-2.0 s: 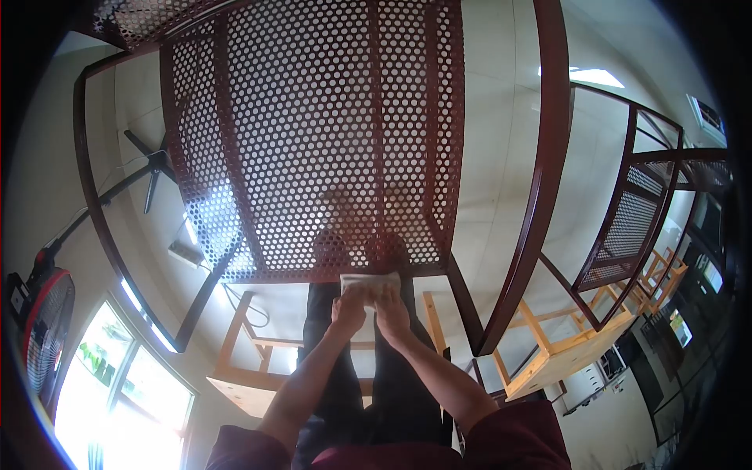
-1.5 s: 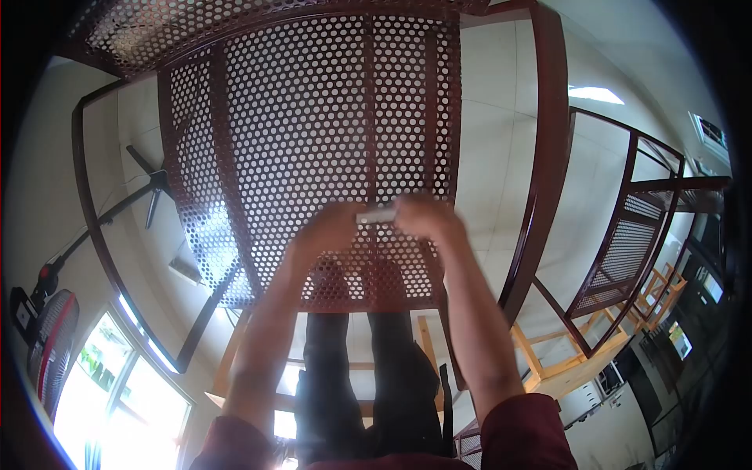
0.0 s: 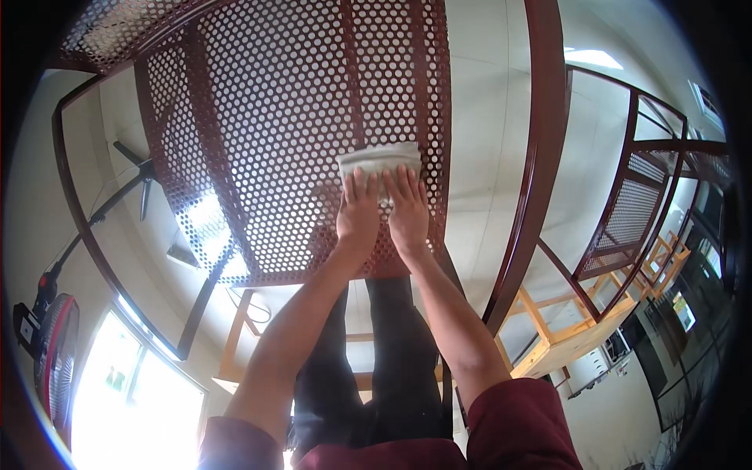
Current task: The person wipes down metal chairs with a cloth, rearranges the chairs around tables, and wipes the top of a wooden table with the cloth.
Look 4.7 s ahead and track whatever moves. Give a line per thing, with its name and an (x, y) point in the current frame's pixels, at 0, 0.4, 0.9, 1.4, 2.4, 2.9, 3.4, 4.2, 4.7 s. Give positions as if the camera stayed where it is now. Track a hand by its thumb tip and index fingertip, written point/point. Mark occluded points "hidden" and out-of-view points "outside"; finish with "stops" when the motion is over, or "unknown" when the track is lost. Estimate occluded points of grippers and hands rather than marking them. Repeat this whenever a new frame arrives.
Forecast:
folded beige cloth: (380, 166) (382, 259) (383, 288) outside (420, 95) (418, 241) (405, 275) (301, 361) (327, 133)
left hand: (368, 204)/(371, 174) (373, 291)/(374, 266) (364, 294)/(369, 291) outside (390, 129)/(410, 107) (400, 268)/(410, 247) (388, 303)/(399, 289) (292, 379)/(297, 359) (280, 147)/(326, 117)
right hand: (401, 200)/(388, 174) (401, 286)/(390, 266) (401, 291)/(398, 286) (435, 3)/outside (427, 127)/(437, 102) (420, 260)/(429, 243) (411, 294)/(414, 282) (309, 367)/(307, 353) (358, 149)/(323, 120)

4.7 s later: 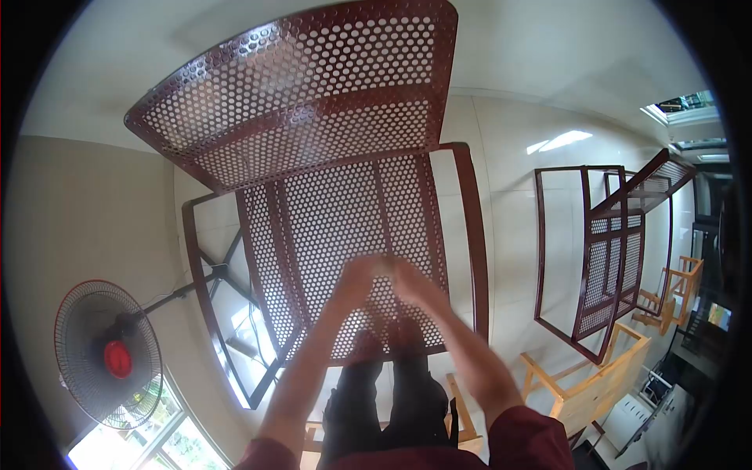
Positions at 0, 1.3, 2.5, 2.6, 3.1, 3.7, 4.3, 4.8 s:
folded beige cloth: (383, 267) (406, 135) (326, 36) (329, 46) (352, 129) (360, 164) (358, 295) (252, 48)
left hand: (364, 272)/(382, 260) (390, 150)/(407, 129) (311, 57)/(319, 23) (314, 64)/(320, 31) (342, 143)/(351, 120) (351, 179)/(358, 156) (345, 302)/(357, 289) (236, 74)/(248, 33)
right hand: (395, 273)/(381, 262) (417, 155)/(412, 129) (355, 51)/(326, 23) (356, 52)/(331, 27) (371, 138)/(354, 119) (375, 174)/(361, 155) (365, 293)/(357, 283) (279, 54)/(253, 29)

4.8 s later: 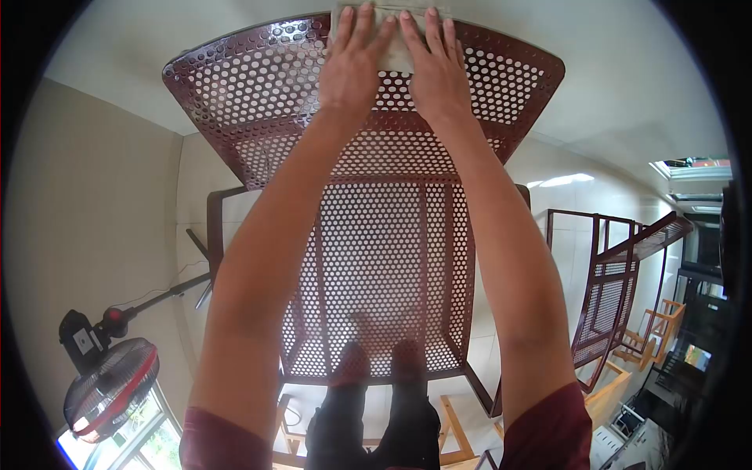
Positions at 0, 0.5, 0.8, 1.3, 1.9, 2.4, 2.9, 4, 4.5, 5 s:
folded beige cloth: (394, 35) (390, 79) (388, 126) (385, 176) (376, 301) (310, 88) (315, 67) hidden (330, 159) (334, 204)
left hand: (358, 56)/(393, 17) (361, 65)/(391, 29) (367, 90)/(390, 57) (367, 193)/(386, 169) (359, 301)/(371, 291) (279, 110)/(295, 55) (288, 75)/(302, 32) unknown
right hand: (425, 57)/(408, 15) (419, 65)/(406, 27) (415, 88)/(405, 55) (401, 193)/(391, 168) (385, 304)/(374, 293) (354, 99)/(320, 52) (343, 65)/(319, 32) unknown

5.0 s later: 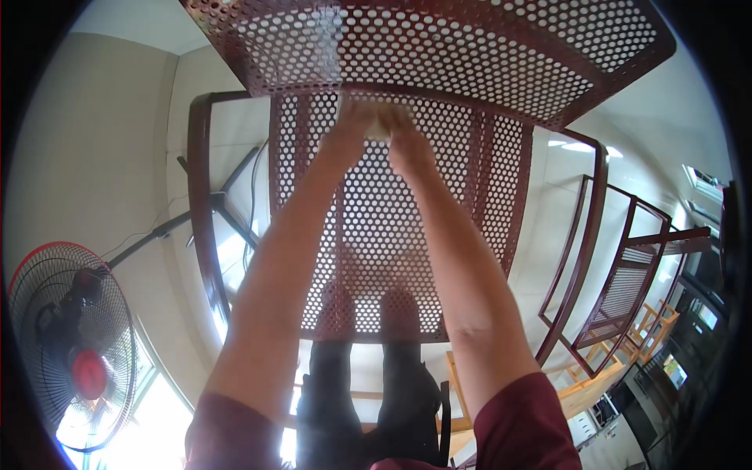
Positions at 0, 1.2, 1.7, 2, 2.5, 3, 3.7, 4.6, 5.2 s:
folded beige cloth: (374, 117) outside (329, 66) (331, 70) (338, 181) (303, 127) (240, 33) (337, 199) (172, 141)
left hand: (353, 137)/(372, 114) outside (302, 95)/(326, 57) (302, 100)/(328, 62) (315, 186)/(334, 164) unknown
right hand: (396, 142)/(384, 113) outside (358, 90)/(336, 55) (358, 97)/(338, 61) (353, 180)/(343, 169) unknown

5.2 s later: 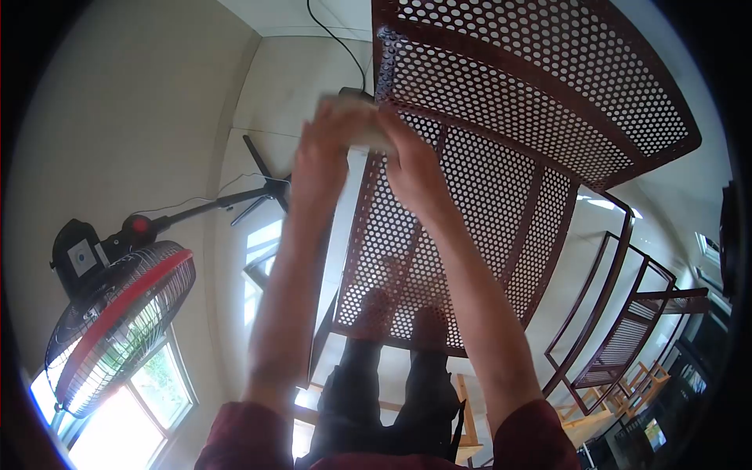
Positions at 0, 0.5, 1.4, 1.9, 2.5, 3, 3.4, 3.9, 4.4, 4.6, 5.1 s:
folded beige cloth: (358, 122) (334, 146) (304, 335) (306, 332) (305, 395) (369, 454) outside outside outside (510, 458) (564, 404)
left hand: (336, 143)/(369, 119) (301, 186)/(323, 152) (286, 357)/(292, 337) (286, 350)/(297, 332) (286, 408)/(295, 395) (352, 463)/(362, 454) outside outside outside outside/(505, 464) (559, 412)/(570, 402)
right hand: (392, 152)/(377, 121) (346, 180)/(330, 147) (314, 358)/(297, 336) (318, 355)/(299, 338) (310, 412)/(294, 401) (385, 456)/(376, 441) outside outside outside/(503, 459) (511, 458)/(511, 449) (567, 406)/(562, 396)

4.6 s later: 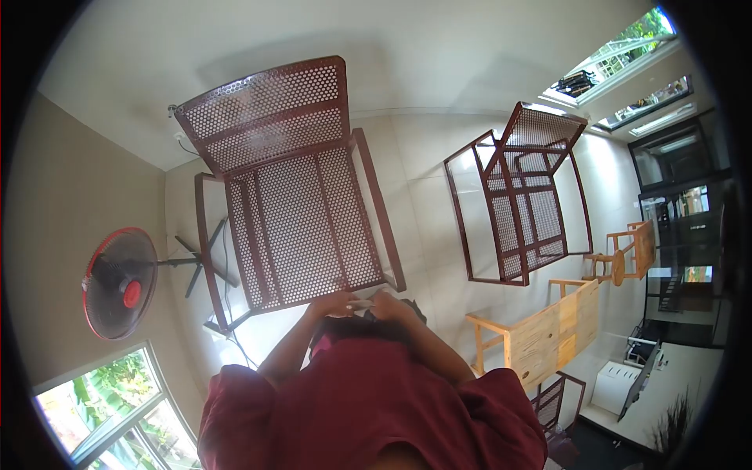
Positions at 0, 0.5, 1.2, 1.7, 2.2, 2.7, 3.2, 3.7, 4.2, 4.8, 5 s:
folded beige cloth: (362, 304) (386, 249) (362, 143) (368, 169) (383, 223) (395, 280) (400, 303) (418, 312) (441, 369) (475, 391) (478, 396)
left hand: (352, 314)/(357, 309) (376, 252)/(387, 243) (352, 154)/(355, 140) (364, 186)/(365, 170) (379, 241)/(381, 225) (391, 299)/(395, 282) (396, 314)/(391, 306) (426, 325)/(418, 321) (449, 372)/(440, 375) (481, 395)/(479, 400) (485, 401)/(480, 404)
right hand: (371, 308)/(370, 304) (397, 251)/(391, 249) (370, 148)/(360, 135) (379, 177)/(368, 163) (394, 233)/(383, 218) (410, 289)/(397, 276) (413, 297)/(404, 295) (423, 298)/(415, 295) (448, 353)/(438, 351) (475, 382)/(466, 383) (478, 383)/(469, 386)

